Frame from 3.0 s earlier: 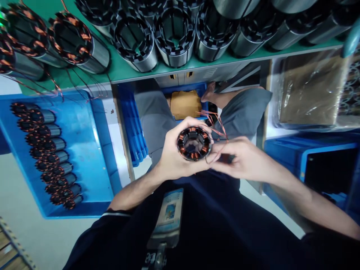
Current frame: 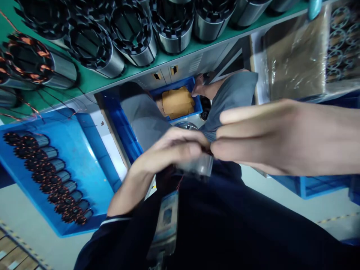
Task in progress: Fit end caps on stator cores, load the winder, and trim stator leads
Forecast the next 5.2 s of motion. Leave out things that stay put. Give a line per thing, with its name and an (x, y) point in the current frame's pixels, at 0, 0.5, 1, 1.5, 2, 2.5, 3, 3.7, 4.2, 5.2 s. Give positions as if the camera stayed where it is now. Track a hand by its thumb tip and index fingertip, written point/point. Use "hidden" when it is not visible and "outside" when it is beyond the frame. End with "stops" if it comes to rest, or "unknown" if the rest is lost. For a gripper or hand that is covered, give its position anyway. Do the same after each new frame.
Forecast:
copper-wound stator: (197, 161) (198, 159) (207, 169) (180, 167) (165, 150) (157, 140) (172, 135) (161, 130) (149, 126) (162, 130)
teal-handled wire cutters: (315, 8) (315, 8) (315, 8) (315, 8) outside outside outside (209, 92) (203, 142) (194, 131)

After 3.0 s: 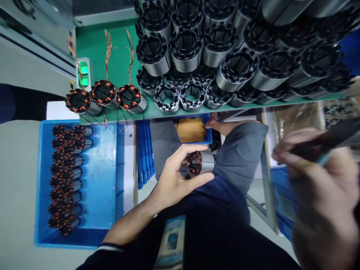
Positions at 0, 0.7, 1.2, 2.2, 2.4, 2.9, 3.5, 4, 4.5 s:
copper-wound stator: (200, 163) (197, 158) (186, 152) (191, 156) (185, 149) (180, 146) (190, 156) stops
teal-handled wire cutters: (296, 97) (239, 138) (223, 175) (215, 163) (200, 150) (197, 136) (213, 163) (220, 168) (215, 163)
left hand: (211, 179)/(205, 149) (200, 172)/(192, 159) (188, 155)/(177, 152) (198, 162)/(188, 157) (189, 148)/(181, 150) (187, 147)/(177, 145) (190, 163)/(193, 145) (197, 169)/(193, 144) (191, 157)/(191, 143)

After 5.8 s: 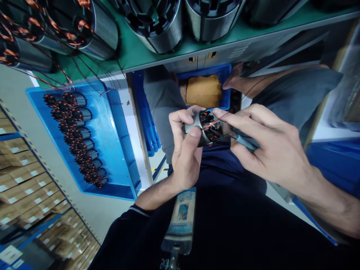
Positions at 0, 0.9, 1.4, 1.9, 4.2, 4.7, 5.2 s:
copper-wound stator: (205, 127) (141, 140) (93, 142) (59, 132) hidden hidden hidden
copper-wound stator: (24, 52) (24, 52) (24, 52) (24, 52) (196, 127) (194, 115) (192, 108)
teal-handled wire cutters: (239, 138) hidden hidden hidden (238, 157) (236, 156) (208, 113)
left hand: (200, 125)/(190, 124) (143, 143)/(137, 135) (98, 138)/(91, 136) (71, 125)/(50, 121) (196, 144)/(191, 137) unknown

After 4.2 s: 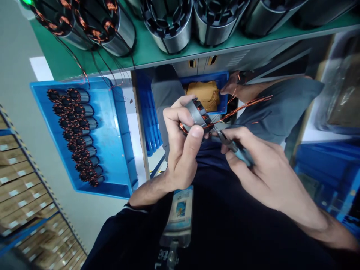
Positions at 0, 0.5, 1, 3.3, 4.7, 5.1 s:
copper-wound stator: (197, 117) (195, 110) (193, 105) (193, 124) (195, 125) (199, 125)
teal-handled wire cutters: (233, 147) (232, 146) (207, 111) (270, 107) (225, 131) (229, 134)
right hand: (225, 152)/(212, 138) (223, 150)/(210, 140) (207, 108)/(212, 128) (232, 130)/(235, 114) (222, 130)/(202, 113) (228, 134)/(207, 112)

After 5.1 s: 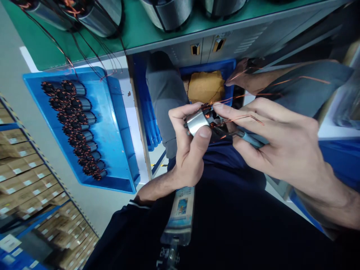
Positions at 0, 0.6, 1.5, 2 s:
teal-handled wire cutters: (237, 133) (238, 120) (242, 129) (267, 107)
left hand: (200, 129)/(196, 110) (195, 118)/(186, 111) (199, 121)/(192, 123) (207, 134)/(197, 126)
right hand: (236, 131)/(213, 106) (228, 123)/(210, 107) (236, 130)/(211, 100) (226, 129)/(218, 119)

